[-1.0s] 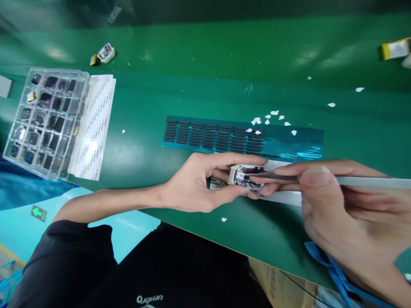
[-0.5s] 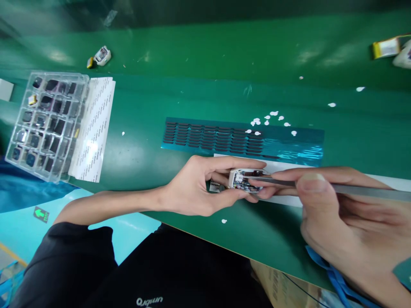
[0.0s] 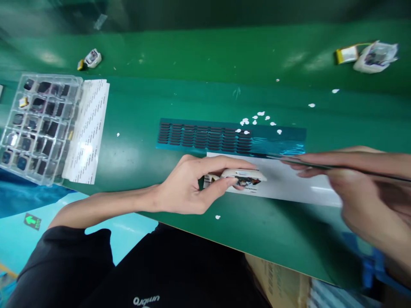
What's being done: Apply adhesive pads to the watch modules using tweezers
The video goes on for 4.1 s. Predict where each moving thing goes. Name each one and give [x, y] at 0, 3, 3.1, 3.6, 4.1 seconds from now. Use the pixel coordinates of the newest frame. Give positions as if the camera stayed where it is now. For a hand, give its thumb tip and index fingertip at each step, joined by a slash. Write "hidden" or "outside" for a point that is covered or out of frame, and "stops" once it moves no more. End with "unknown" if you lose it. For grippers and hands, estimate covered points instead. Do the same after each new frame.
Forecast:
metal tweezers: hidden [278, 219] [276, 217] [283, 215] [293, 208]
white watch module with yellow battery: hidden hidden hidden [191, 84] [125, 16]
left hand: [237, 180]/[254, 175] [231, 150]/[227, 134] [230, 149]/[227, 133] [192, 100]/[190, 84] [288, 43]/[293, 35]

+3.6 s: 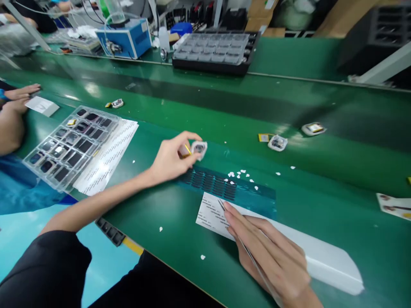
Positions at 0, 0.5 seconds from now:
metal tweezers: [249, 253] [257, 249]
white watch module with yellow battery: [199, 150] [173, 115]
left hand: [198, 152]/[198, 141] [262, 133]/[267, 129]

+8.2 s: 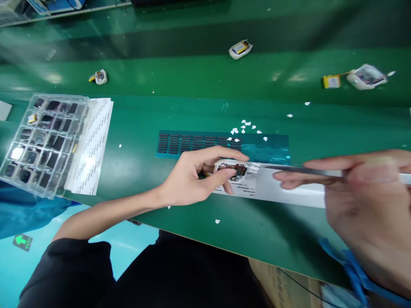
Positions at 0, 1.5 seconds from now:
metal tweezers: [334, 175] [295, 136]
white watch module with yellow battery: [232, 169] [232, 159]
left hand: [240, 175]/[249, 166] [227, 159]/[239, 154]
right hand: [342, 160]/[303, 172] [274, 133]/[263, 144]

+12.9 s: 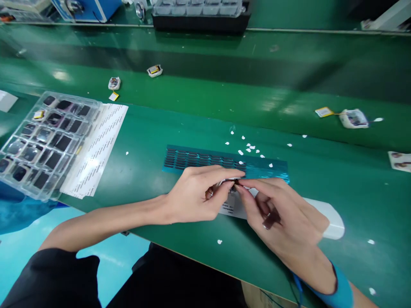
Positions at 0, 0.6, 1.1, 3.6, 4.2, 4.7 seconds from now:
metal tweezers: [268, 219] [277, 217] [285, 232] [311, 206] [292, 207] [301, 198]
white watch module with yellow battery: [228, 185] [226, 188] [230, 195] [222, 193] [222, 190] [225, 189]
left hand: [230, 181]/[244, 178] [238, 186]/[240, 189] [240, 191]/[243, 194] [224, 194]/[222, 191] [223, 190]/[222, 187] [229, 191]/[229, 185]
right hand: [243, 186]/[237, 183] [250, 187]/[243, 190] [250, 194]/[240, 181] [286, 196]/[269, 197] [257, 187]/[251, 199] [278, 185]/[270, 191]

